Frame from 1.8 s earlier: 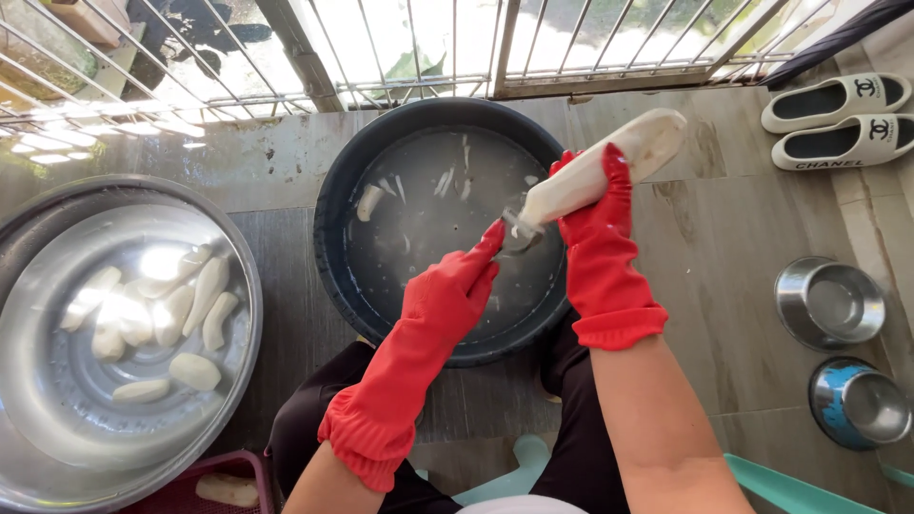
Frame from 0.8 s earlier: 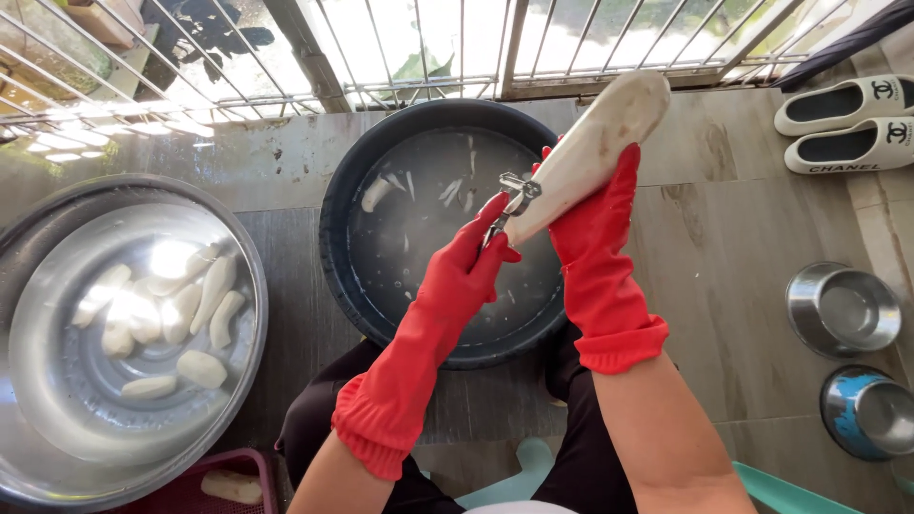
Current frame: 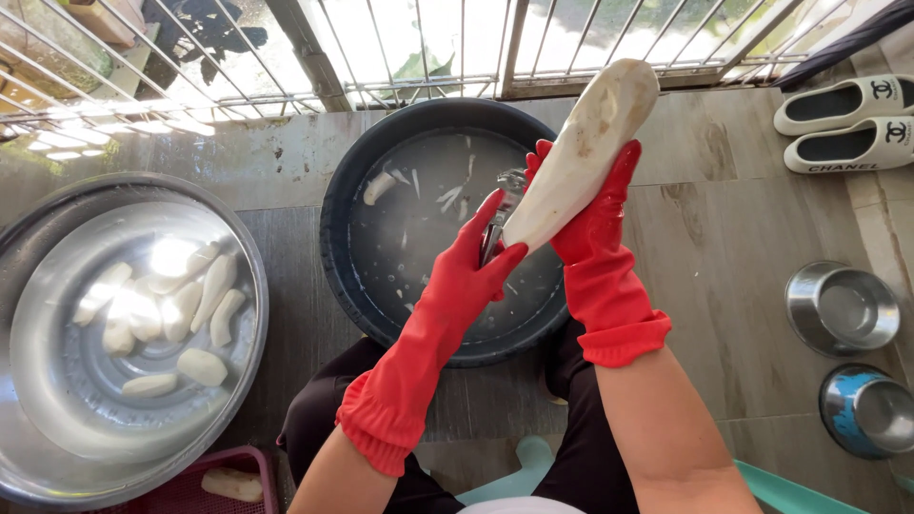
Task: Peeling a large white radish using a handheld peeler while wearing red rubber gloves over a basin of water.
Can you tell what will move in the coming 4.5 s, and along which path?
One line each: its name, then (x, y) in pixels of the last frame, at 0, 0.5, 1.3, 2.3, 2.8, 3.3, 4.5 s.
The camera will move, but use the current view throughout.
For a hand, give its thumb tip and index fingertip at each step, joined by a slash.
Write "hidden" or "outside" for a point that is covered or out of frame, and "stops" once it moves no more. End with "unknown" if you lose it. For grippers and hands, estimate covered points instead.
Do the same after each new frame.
large white radish: (581, 153) (583, 154) (551, 172) (552, 178) (573, 182) (554, 191) (469, 227)
metal handheld peeler: (503, 206) (527, 225) (529, 195) (530, 205) (487, 213) (503, 224) (363, 174)
left hand: (517, 245)/(489, 198) (507, 259)/(514, 227) (518, 233)/(516, 204) (501, 244)/(508, 222) (468, 250)/(474, 214) (476, 260)/(488, 233) (377, 167)/(368, 169)
right hand: (603, 164)/(565, 133) (615, 164)/(576, 144) (568, 160)/(544, 151) (561, 171)/(571, 160) (613, 150)/(614, 163) (595, 171)/(587, 169) (524, 207)/(491, 225)

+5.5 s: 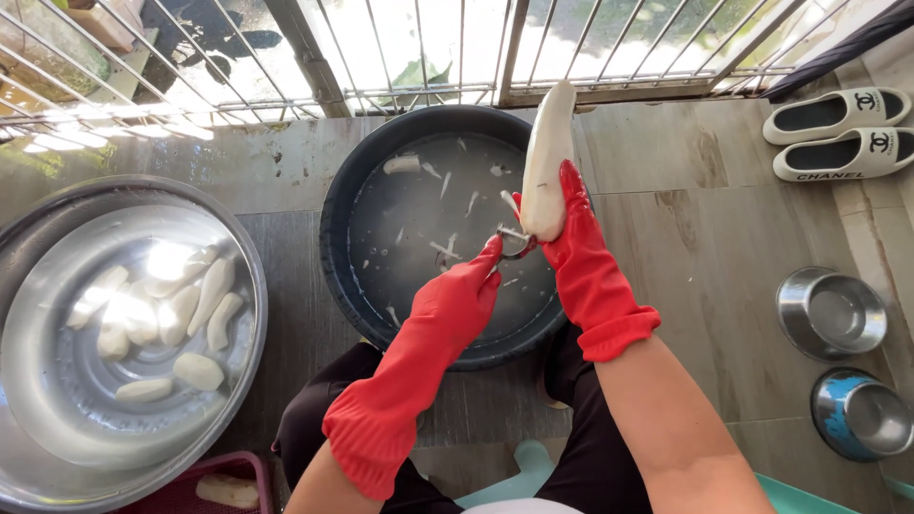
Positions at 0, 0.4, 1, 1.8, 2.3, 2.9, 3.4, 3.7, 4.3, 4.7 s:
large white radish: (546, 163) (518, 158) (511, 160) (537, 153) (542, 157) (556, 158) (536, 161) (548, 169) (556, 167) (564, 165)
metal handheld peeler: (507, 250) (495, 192) (486, 175) (495, 179) (507, 203) (520, 219) (507, 187) (512, 220) (525, 220) (502, 193)
left hand: (493, 269)/(495, 233) (492, 234)/(484, 192) (480, 211)/(471, 169) (488, 221)/(482, 176) (498, 244)/(496, 200) (508, 256)/(506, 214) (497, 228)/(494, 184) (500, 256)/(498, 216) (509, 256)/(509, 227) (496, 233)/(496, 187)
right hand: (567, 177)/(540, 178) (547, 168)/(547, 156) (534, 164)/(509, 169) (567, 171)/(538, 165) (558, 166)/(536, 158) (575, 163)/(544, 164) (562, 163)/(527, 163) (571, 166)/(546, 167) (574, 166)/(553, 165) (581, 167)/(556, 162)

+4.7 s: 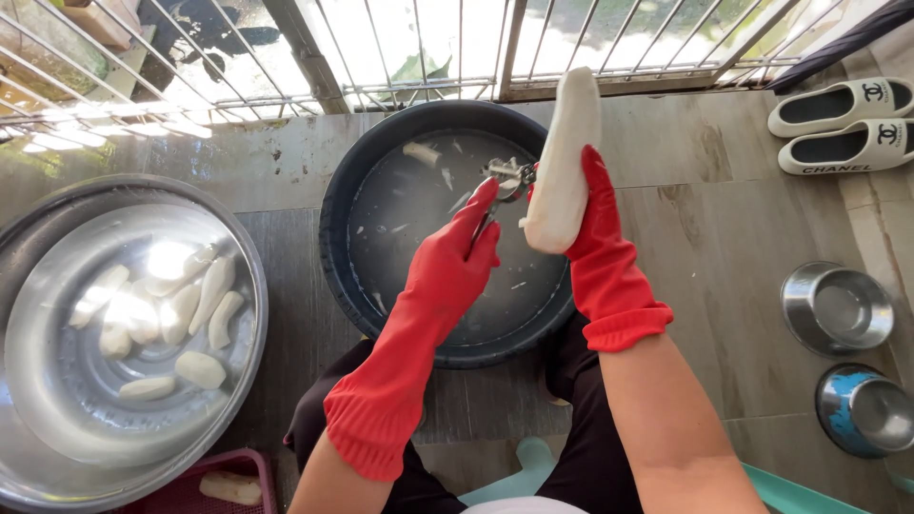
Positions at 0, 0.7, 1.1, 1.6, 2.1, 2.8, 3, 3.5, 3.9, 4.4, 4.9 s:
large white radish: (564, 161) (577, 158) (560, 160) (587, 168) (563, 167) (572, 163) (573, 155) (580, 160) (615, 164) (591, 174) (587, 184)
metal handheld peeler: (500, 191) (515, 225) (519, 219) (506, 250) (525, 208) (495, 208) (485, 191) (527, 185) (507, 231) (535, 226) (542, 218)
left hand: (494, 232)/(494, 185) (503, 264)/(504, 223) (501, 258)/(503, 221) (489, 280)/(495, 249) (508, 250)/(509, 207) (537, 232)/(490, 207) (540, 233)/(474, 182) (516, 233)/(508, 193) (496, 266)/(502, 230) (513, 265)/(516, 247) (513, 263)/(522, 233)
right hand: (581, 163)/(556, 158) (609, 160)/(567, 154) (582, 163)/(566, 156) (616, 154)/(584, 156) (587, 160)/(547, 165) (605, 162)/(561, 138) (595, 175)/(551, 146) (574, 182)/(565, 158) (652, 166)/(616, 144) (616, 170)/(588, 163) (630, 167)/(588, 171)

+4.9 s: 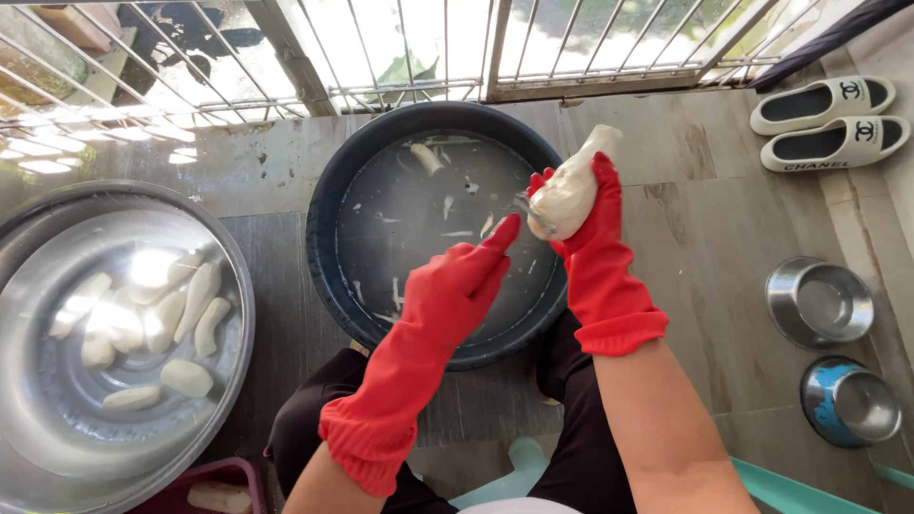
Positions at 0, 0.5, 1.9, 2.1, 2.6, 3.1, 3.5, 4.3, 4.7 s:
large white radish: (573, 184) (582, 189) (563, 155) (549, 149) (579, 142) (587, 143) (610, 157) (582, 158) (575, 151)
metal handheld peeler: (527, 218) (476, 243) (491, 200) (488, 192) (513, 201) (519, 199) (512, 243) (526, 198) (521, 207)
left hand: (500, 263)/(508, 234) (463, 274)/(477, 253) (533, 238)/(487, 197) (510, 228)/(473, 181) (497, 241)/(497, 200) (503, 238)/(504, 203) (498, 274)/(500, 246) (504, 236)/(512, 193) (503, 246)/(508, 205)
right hand: (614, 166)/(573, 171) (616, 159)/(578, 164) (584, 158)/(537, 134) (557, 161)/(523, 154) (566, 176)/(543, 150) (600, 172)/(571, 144) (626, 179)/(602, 143) (610, 169)/(579, 153) (592, 153)/(546, 138)

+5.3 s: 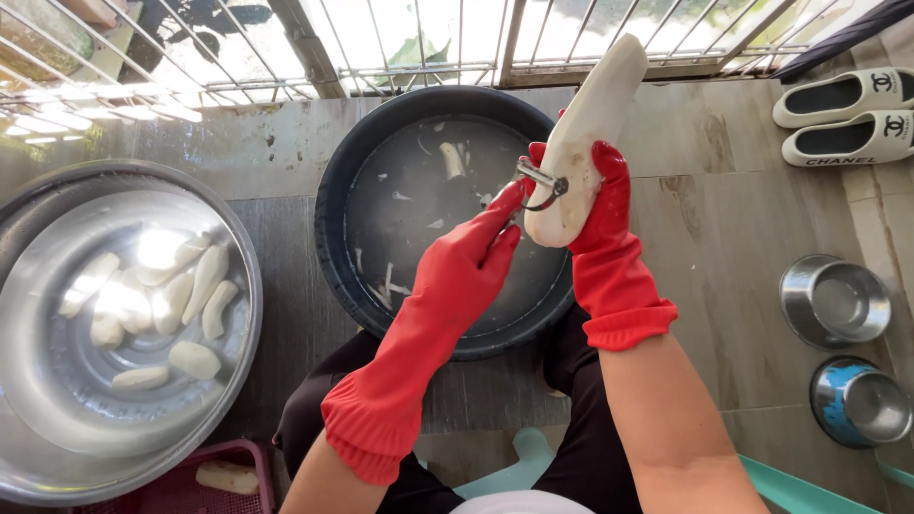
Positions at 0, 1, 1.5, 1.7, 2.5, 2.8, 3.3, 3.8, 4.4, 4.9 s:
large white radish: (583, 143) (611, 147) (595, 163) (590, 169) (625, 162) (614, 141) (605, 145) (679, 140) (588, 143) (589, 143)
metal handheld peeler: (531, 191) (531, 229) (534, 223) (529, 221) (530, 249) (538, 200) (519, 224) (489, 227) (544, 181) (548, 204)
left hand: (511, 234)/(515, 191) (511, 266)/(520, 230) (511, 263)/(515, 223) (514, 264)/(515, 231) (515, 279)/(515, 256) (519, 244)/(518, 210) (502, 255)/(503, 234) (474, 262)/(477, 229) (525, 222)/(527, 183) (524, 242)/(531, 210)
right hand: (602, 167)/(572, 134) (648, 148)/(595, 117) (626, 165)/(589, 132) (610, 179)/(600, 142) (654, 165)/(623, 137) (609, 161)/(597, 131) (587, 151)/(616, 140) (687, 141)/(651, 123) (614, 176)/(584, 145) (606, 169)/(570, 149)

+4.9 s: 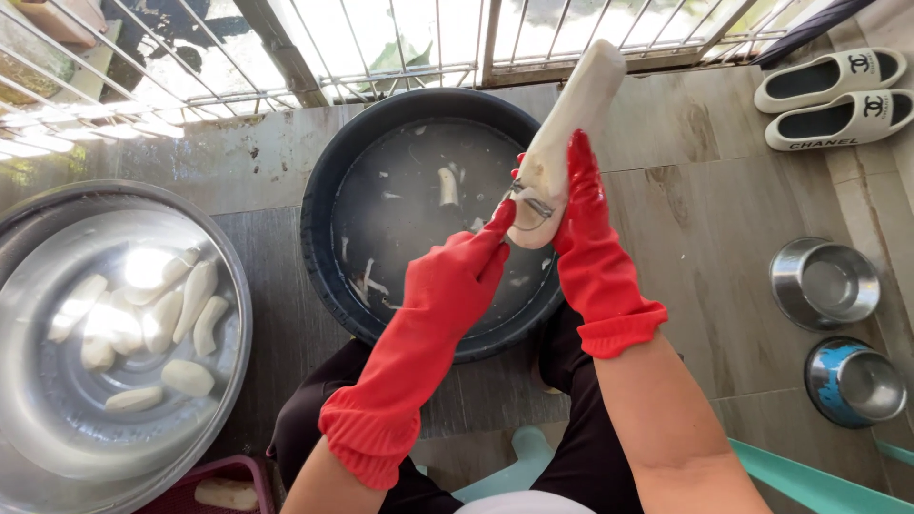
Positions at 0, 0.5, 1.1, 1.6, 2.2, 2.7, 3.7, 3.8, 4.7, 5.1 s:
large white radish: (564, 144) (542, 157) (538, 159) (577, 147) (578, 145) (592, 147) (561, 130) (563, 127) (601, 141) (567, 145)
metal handheld peeler: (524, 208) (522, 203) (517, 205) (472, 251) (499, 238) (495, 236) (453, 186) (462, 187) (486, 235) (520, 215)
left hand: (502, 248)/(507, 215) (505, 245)/(508, 227) (496, 245)/(502, 204) (455, 275)/(464, 247) (476, 268)/(477, 253) (478, 267)/(481, 230) (461, 207)/(469, 176) (470, 209)/(474, 178) (474, 264)/(475, 221) (503, 253)/(501, 210)
right hand: (582, 170)/(546, 151) (556, 167)/(515, 166) (551, 169)/(523, 161) (581, 176)/(560, 154) (581, 146)/(571, 134) (593, 157)/(570, 137) (594, 144)/(556, 102) (597, 146)/(555, 110) (609, 136)/(585, 120) (576, 124)/(574, 131)

